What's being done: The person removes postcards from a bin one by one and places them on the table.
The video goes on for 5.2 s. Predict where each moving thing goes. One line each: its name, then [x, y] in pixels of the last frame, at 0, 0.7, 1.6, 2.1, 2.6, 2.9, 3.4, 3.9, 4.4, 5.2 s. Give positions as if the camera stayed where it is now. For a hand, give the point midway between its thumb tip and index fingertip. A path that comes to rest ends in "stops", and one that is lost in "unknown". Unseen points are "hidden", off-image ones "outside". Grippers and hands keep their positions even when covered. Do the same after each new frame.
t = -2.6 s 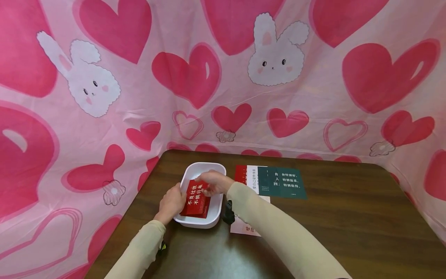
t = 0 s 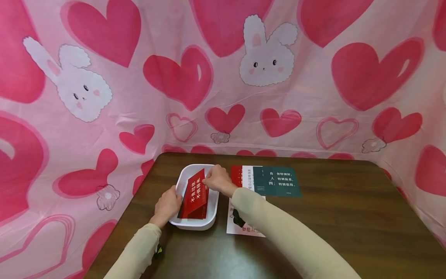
red postcard with large white characters: [194, 193] [203, 190] [214, 190] [222, 190] [229, 191] [234, 191] [244, 195] [253, 201] [257, 206] [266, 213]
right hand: [203, 185] [211, 183] [222, 183] [231, 185] [240, 185] [245, 187] [256, 191] [266, 198] [271, 204] [280, 211]

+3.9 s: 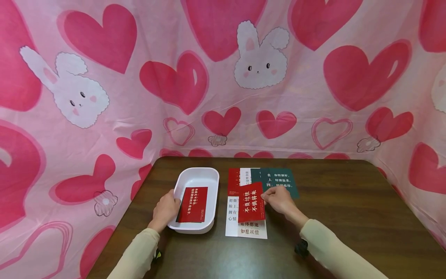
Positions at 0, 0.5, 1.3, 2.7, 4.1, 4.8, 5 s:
red postcard with large white characters: [251, 202] [255, 207] [264, 214] stops
right hand: [263, 199] [268, 205] [277, 212] [279, 217] stops

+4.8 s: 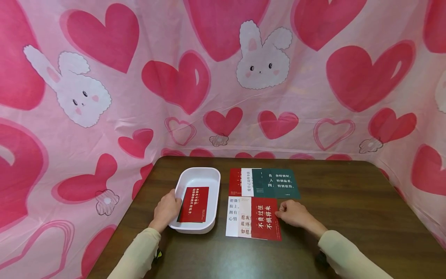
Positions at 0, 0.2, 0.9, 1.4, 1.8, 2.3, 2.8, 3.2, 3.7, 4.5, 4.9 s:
right hand: [280, 219] [280, 218] [278, 207] [277, 187] [270, 172] [250, 159] [224, 149] [208, 152] [199, 172] [193, 190] [195, 189]

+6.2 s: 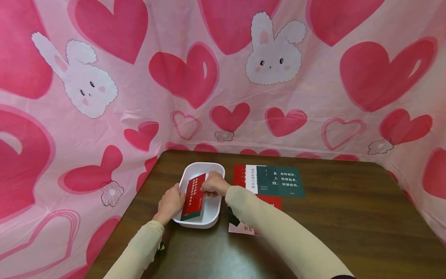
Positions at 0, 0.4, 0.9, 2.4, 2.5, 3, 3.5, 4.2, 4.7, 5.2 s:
red postcard with small white text: [194, 195] [196, 195] [198, 196] [203, 187] [203, 187] [206, 185] [210, 185] [219, 185] [226, 185] [232, 187]
right hand: [202, 190] [205, 190] [204, 191] [209, 180] [209, 180] [213, 180] [218, 179] [228, 180] [235, 182] [242, 183]

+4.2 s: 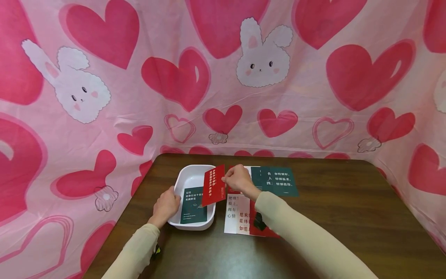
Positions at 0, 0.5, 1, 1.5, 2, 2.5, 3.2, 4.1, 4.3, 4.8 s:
red postcard with small white text: [214, 186] [221, 186] [226, 188] [232, 190] [239, 192] [248, 197] [255, 204] [270, 210] [272, 211] [275, 214]
right hand: [222, 181] [229, 183] [236, 183] [243, 186] [250, 190] [259, 195] [266, 203] [284, 210] [286, 211] [289, 213]

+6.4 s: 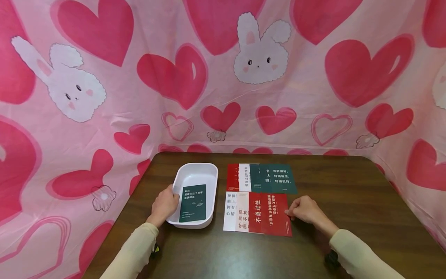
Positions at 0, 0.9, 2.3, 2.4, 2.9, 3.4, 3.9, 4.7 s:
right hand: [289, 216] [289, 215] [290, 215] [290, 214] [292, 199] [296, 164] [273, 150] [229, 149]

